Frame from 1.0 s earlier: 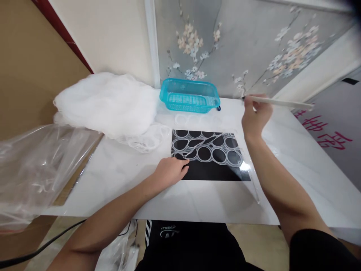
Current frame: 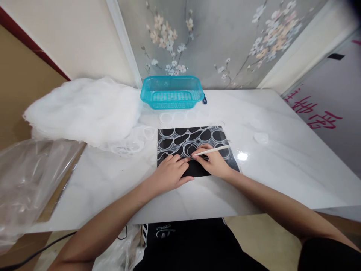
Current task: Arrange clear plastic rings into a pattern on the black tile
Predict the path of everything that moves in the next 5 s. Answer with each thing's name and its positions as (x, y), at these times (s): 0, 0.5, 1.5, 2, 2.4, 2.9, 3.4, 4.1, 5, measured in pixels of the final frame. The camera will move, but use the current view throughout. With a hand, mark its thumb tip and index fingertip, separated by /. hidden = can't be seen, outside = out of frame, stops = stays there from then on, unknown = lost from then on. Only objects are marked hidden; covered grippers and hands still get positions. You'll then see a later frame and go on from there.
white stick-shaped craft tool: (210, 151) (214, 140) (226, 151) (229, 148) (228, 158) (262, 108) (250, 150) (245, 149) (332, 103)
left hand: (194, 179)/(187, 170) (195, 183)/(186, 171) (212, 180)/(202, 168) (210, 178)/(201, 169) (210, 178)/(201, 167) (210, 186)/(200, 169) (220, 182)/(211, 169) (226, 180)/(215, 166) (225, 191)/(213, 172)
right hand: (195, 156)/(192, 156) (209, 134)/(204, 134) (211, 155)/(208, 157) (212, 154)/(208, 156) (211, 157)/(207, 157) (240, 116)/(234, 117) (229, 153)/(225, 154) (226, 152)/(222, 154) (287, 111)/(277, 112)

